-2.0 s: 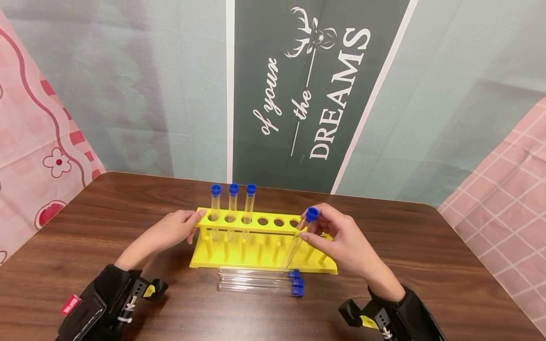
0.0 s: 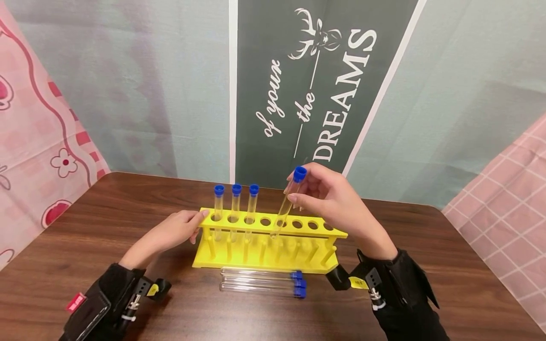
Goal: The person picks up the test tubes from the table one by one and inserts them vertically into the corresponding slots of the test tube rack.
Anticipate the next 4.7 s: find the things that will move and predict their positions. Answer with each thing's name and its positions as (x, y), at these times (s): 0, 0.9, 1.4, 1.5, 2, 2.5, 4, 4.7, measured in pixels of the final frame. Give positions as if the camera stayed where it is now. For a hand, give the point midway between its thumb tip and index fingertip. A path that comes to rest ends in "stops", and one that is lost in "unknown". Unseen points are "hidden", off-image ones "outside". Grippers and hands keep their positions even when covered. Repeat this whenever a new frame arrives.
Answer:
clear test tube with blue cap: (288, 202) (278, 193) (274, 200) (273, 201) (270, 209) (268, 215) stops
right hand: (295, 194) (285, 182) (279, 188) (279, 189) (276, 200) (275, 207) (285, 213) (298, 241)

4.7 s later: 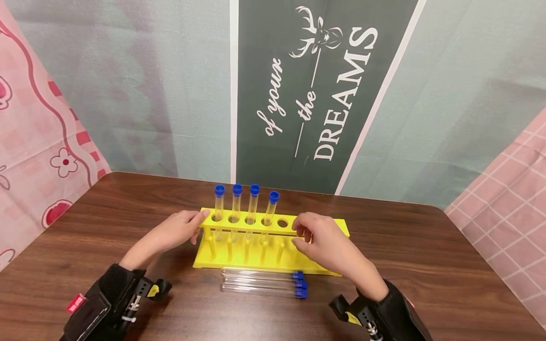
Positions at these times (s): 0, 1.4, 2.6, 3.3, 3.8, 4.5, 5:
clear test tube with blue cap: (264, 291) (264, 291) (265, 289) (269, 289) (273, 285) (280, 277) (285, 274)
right hand: (300, 239) (308, 292) (309, 301) (314, 293) (317, 286) (316, 275) (315, 267)

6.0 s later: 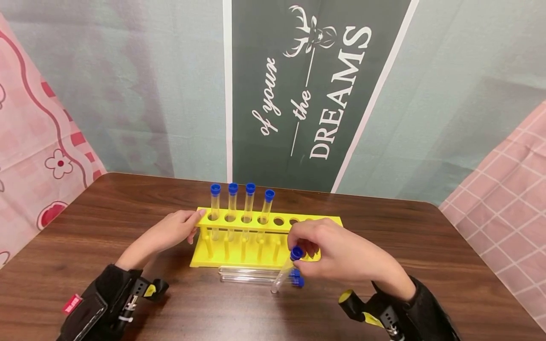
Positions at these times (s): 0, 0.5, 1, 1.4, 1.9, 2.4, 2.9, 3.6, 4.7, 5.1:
clear test tube with blue cap: (286, 271) (282, 268) (281, 268) (284, 263) (290, 246) (293, 221) (295, 201) (294, 191) (287, 200) (285, 208)
right hand: (304, 262) (291, 264) (288, 266) (292, 261) (298, 240) (303, 215) (306, 191) (304, 180) (296, 193) (293, 201)

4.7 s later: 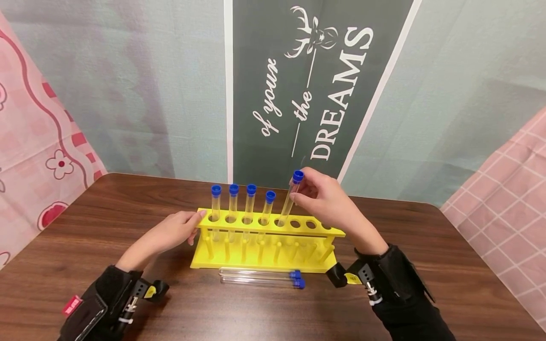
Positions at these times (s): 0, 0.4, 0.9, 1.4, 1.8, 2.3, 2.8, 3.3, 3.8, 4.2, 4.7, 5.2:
clear test tube with blue cap: (288, 202) (286, 209) (283, 215) (282, 217) stops
right hand: (297, 194) (294, 202) (293, 207) (291, 210) (292, 211) (292, 214) (299, 217) (305, 225) (300, 242) (295, 252) (285, 270) (287, 286)

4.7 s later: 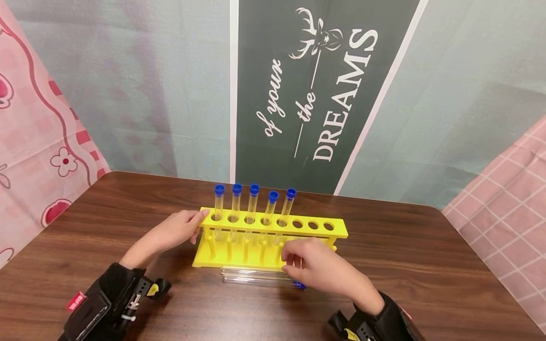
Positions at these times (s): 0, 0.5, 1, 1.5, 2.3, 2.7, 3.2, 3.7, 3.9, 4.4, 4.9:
clear test tube with blue cap: (264, 281) (264, 281) (264, 281) (264, 281) (262, 284) (263, 284) (265, 282) (269, 279) (271, 278) (278, 271) (290, 271)
right hand: (288, 270) (289, 285) (298, 291) (299, 291) (300, 296) (300, 294) (304, 288) (306, 282) (307, 279) (310, 271) (314, 267)

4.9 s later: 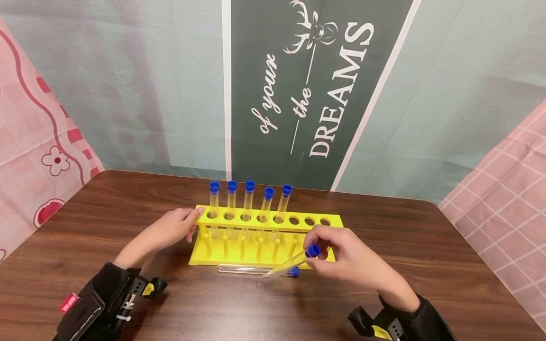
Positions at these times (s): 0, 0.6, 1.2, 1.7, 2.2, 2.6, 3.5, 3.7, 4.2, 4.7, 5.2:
clear test tube with blue cap: (288, 265) (306, 263) (304, 261) (301, 260) (299, 259) (300, 257) (309, 238) (312, 232) (316, 213) (316, 199) (313, 192)
right hand: (312, 261) (318, 253) (313, 258) (308, 260) (306, 263) (305, 261) (316, 240) (318, 234) (323, 214) (324, 200) (321, 193)

